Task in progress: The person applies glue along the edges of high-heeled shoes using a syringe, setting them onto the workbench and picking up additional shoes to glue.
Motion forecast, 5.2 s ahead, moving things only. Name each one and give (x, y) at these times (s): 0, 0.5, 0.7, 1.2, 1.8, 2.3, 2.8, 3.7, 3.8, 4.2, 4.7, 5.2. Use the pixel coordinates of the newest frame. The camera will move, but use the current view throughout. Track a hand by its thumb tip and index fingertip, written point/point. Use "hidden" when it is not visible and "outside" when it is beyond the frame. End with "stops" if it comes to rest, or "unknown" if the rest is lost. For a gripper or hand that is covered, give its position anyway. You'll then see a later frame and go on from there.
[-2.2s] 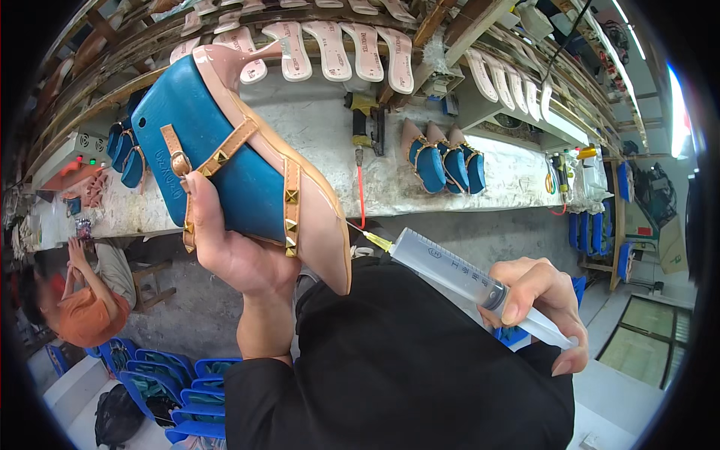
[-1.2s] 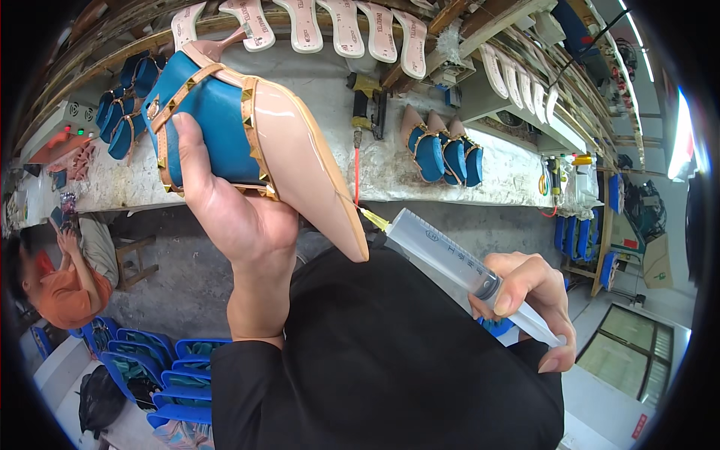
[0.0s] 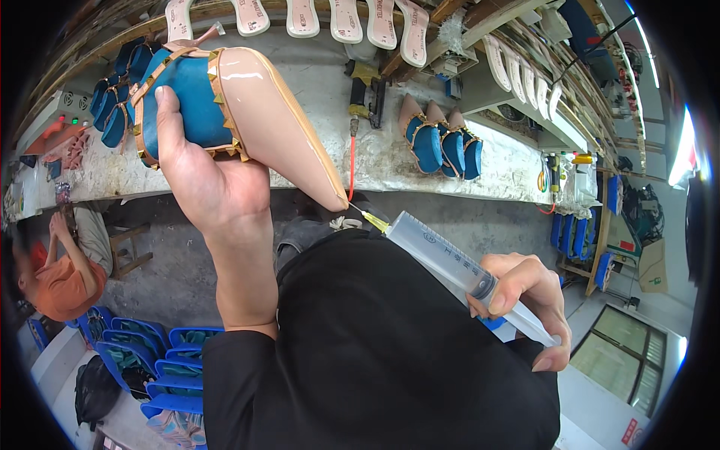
clear glue syringe: (454, 262) (457, 267) (529, 229) (512, 153) (521, 105) (515, 95) (547, 199) (501, 191) (500, 190) (505, 192) (515, 189) (515, 199)
pink studded high-heeled shoe on blue last: (231, 110) (233, 111) (227, 110) (315, 124) (407, 128) (396, 128) (368, 89) (348, 89) (347, 88) (360, 111) (362, 115) (359, 110)
left hand: (160, 96)/(182, 71) (165, 96)/(185, 73) (164, 98)/(182, 76) (266, 100)/(289, 77) (360, 160)/(390, 163) (390, 172)/(398, 100) (365, 141)/(359, 11) (331, 143)/(338, 22) (333, 144)/(337, 20) (366, 177)/(341, 29) (385, 190)/(343, 38) (403, 186)/(334, 27)
right hand: (538, 368)/(494, 307) (537, 366)/(495, 309) (567, 355)/(553, 254) (371, 239)/(513, 159) (446, 128)/(526, 88) (431, 129)/(518, 76) (511, 375)/(581, 282) (495, 342)/(519, 271) (497, 343)/(521, 273) (518, 360)/(534, 279) (545, 372)/(548, 276) (563, 367)/(551, 269)

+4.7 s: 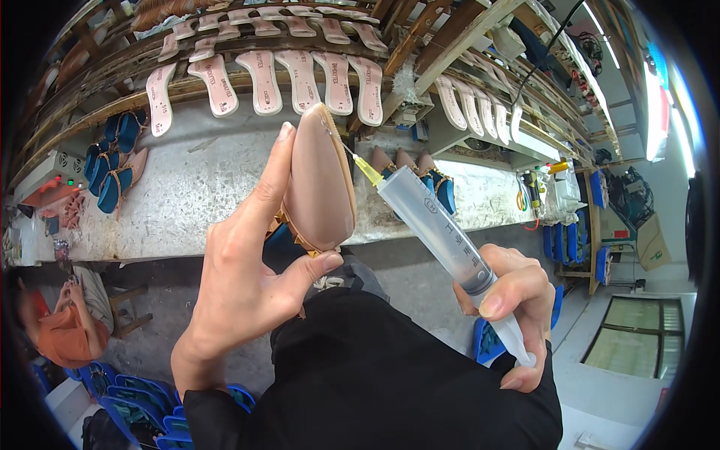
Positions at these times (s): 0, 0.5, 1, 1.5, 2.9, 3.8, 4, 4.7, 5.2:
clear glue syringe: (447, 242) (448, 250) (444, 256) (445, 255) (432, 254) (440, 267) (440, 271) (430, 269) (425, 274)
pink studded high-heeled shoe on blue last: (312, 202) (307, 201) (298, 209) (309, 223) (282, 197) (274, 205) (274, 208) (263, 205) (258, 207)
left hand: (340, 259)/(289, 136) (349, 256)/(280, 128) (328, 233)/(269, 119) (298, 212)/(275, 123) (243, 161)/(239, 117) (243, 185)/(236, 129) (242, 191)/(233, 131) (195, 182)/(208, 144) (192, 191)/(199, 141)
right hand: (506, 391)/(480, 312) (523, 383)/(487, 304) (543, 379)/(493, 305) (547, 383)/(495, 300) (519, 377)/(476, 290) (563, 356)/(485, 286) (558, 362)/(483, 297) (548, 366)/(474, 298) (546, 365)/(470, 299)

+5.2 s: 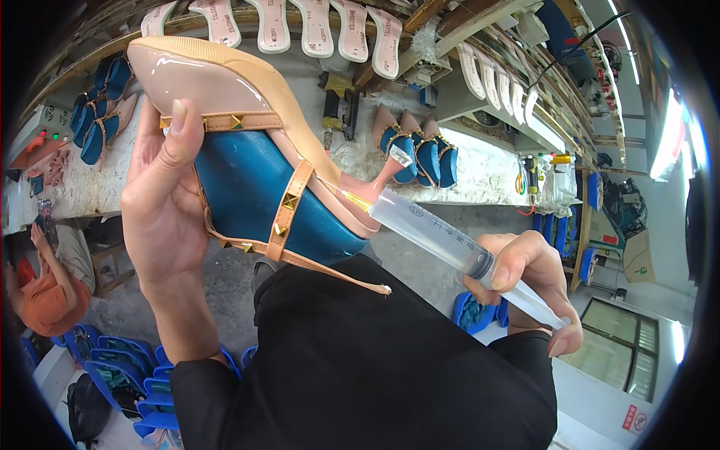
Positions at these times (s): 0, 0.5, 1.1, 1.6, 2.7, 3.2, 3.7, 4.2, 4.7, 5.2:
clear glue syringe: (448, 243) (442, 252) (530, 170) (566, 191) (563, 179) (517, 119) (335, 75) (425, 81) (544, 203) (561, 158)
pink studded high-heeled shoe on blue last: (254, 144) (240, 152) (253, 165) (277, 148) (367, 135) (373, 130) stops
pink studded high-heeled shoe on blue last: (103, 134) (103, 134) (103, 134) (103, 134) (103, 134) (103, 134) (118, 146) (245, 139) (619, 188) (597, 179)
left hand: (173, 118)/(191, 65) (169, 122)/(179, 79) (269, 138)/(247, 114) (274, 157)/(255, 146) (377, 160)/(362, 138) (225, 157)/(212, 145) (123, 165)/(118, 161) (202, 185)/(205, 156) (421, 198)/(418, 189) (455, 185)/(451, 149)
right hand: (564, 361)/(499, 278) (565, 355)/(485, 278) (575, 315)/(556, 173) (536, 288)/(572, 202) (563, 249)/(566, 186) (513, 211)/(522, 120) (296, 218)/(374, 79) (356, 203)/(440, 82) (452, 279)/(543, 226) (507, 258)/(568, 175)

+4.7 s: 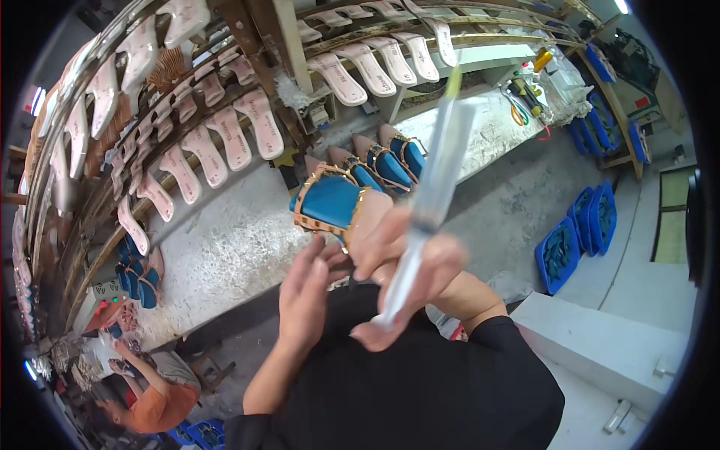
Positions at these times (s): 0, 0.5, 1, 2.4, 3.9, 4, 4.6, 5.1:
clear glue syringe: (431, 197) (381, 152) (382, 172) (411, 252) (418, 275) (419, 276) (412, 281) (414, 294)
pink studded high-heeled shoe on blue last: (343, 208) (308, 228) (277, 235) (240, 244) (238, 264) (239, 265) (228, 268) (216, 284)
left hand: (319, 262)/(329, 246) (319, 248)/(316, 208) (268, 241)/(281, 209) (231, 275)/(245, 227) (218, 286)/(227, 245) (218, 286)/(226, 246) (204, 291)/(211, 248) (189, 308)/(190, 274)
right hand: (353, 327)/(398, 252) (377, 301)/(383, 177) (467, 317)/(412, 207) (534, 336)/(460, 280) (550, 337)/(463, 291) (548, 338)/(464, 294) (541, 345)/(456, 299) (538, 354)/(456, 314)

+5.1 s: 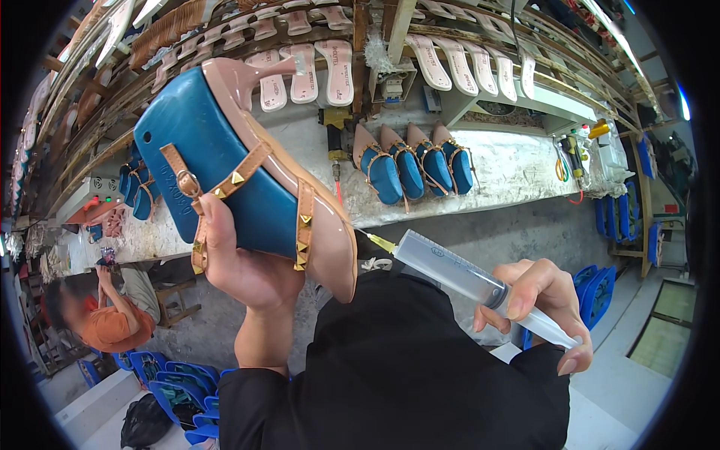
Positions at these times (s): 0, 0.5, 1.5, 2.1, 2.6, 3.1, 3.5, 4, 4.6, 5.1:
clear glue syringe: (468, 278) (471, 278) (462, 289) (465, 282) (573, 193) (538, 179) (536, 181) (503, 192) (522, 160) (492, 165)
pink studded high-heeled shoe on blue last: (253, 186) (264, 181) (248, 163) (249, 156) (267, 152) (301, 164) (304, 159) (338, 173) (391, 179) (373, 200)
left hand: (202, 206)/(221, 168) (206, 185)/(224, 151) (191, 149)/(202, 126) (195, 141)/(204, 124) (220, 129)/(230, 111) (253, 176)/(305, 136) (256, 180)/(308, 135) (304, 141)/(334, 128) (371, 239)/(393, 232) (381, 242)/(391, 179)
right hand: (565, 374)/(510, 309) (559, 377)/(512, 312) (547, 379)/(497, 318) (548, 372)/(499, 312) (551, 367)/(592, 218) (459, 331)/(545, 215) (452, 330)/(543, 220) (384, 277)/(495, 212) (440, 177)/(540, 141) (403, 200)/(507, 144)

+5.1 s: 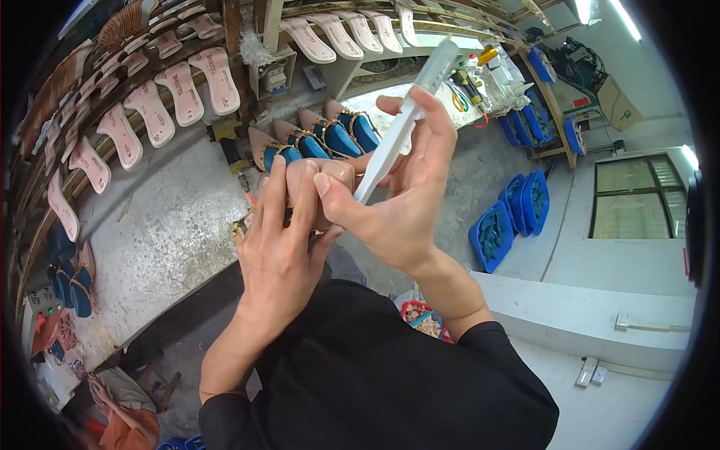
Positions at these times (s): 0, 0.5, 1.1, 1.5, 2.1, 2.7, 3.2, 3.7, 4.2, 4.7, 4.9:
clear glue syringe: (409, 115) (419, 80) (376, 219) (361, 212) (377, 213) (377, 228) (369, 235) (347, 243) (329, 243) (325, 248) (328, 249)
pink studded high-heeled shoe on blue last: (298, 193) (280, 191) (235, 185) (238, 184) (237, 193) (217, 200) (195, 210) (193, 226) (183, 232) (178, 233) (172, 234)
left hand: (320, 233)/(309, 165) (307, 235)/(257, 141) (283, 256)/(184, 130) (285, 250)/(190, 129) (283, 254)/(190, 135) (272, 253)/(171, 138) (231, 243)/(154, 141) (168, 229)/(147, 149) (134, 220)/(135, 159) (127, 217)/(129, 164) (128, 219)/(123, 168)
right hand: (330, 181)/(417, 90) (335, 209)/(438, 35) (437, 370)/(399, 313) (432, 361)/(377, 293) (478, 391)/(434, 285) (509, 380)/(432, 281) (517, 369)/(433, 280) (504, 378)/(408, 284) (484, 383)/(388, 279) (473, 381)/(377, 281) (471, 379)/(378, 282)

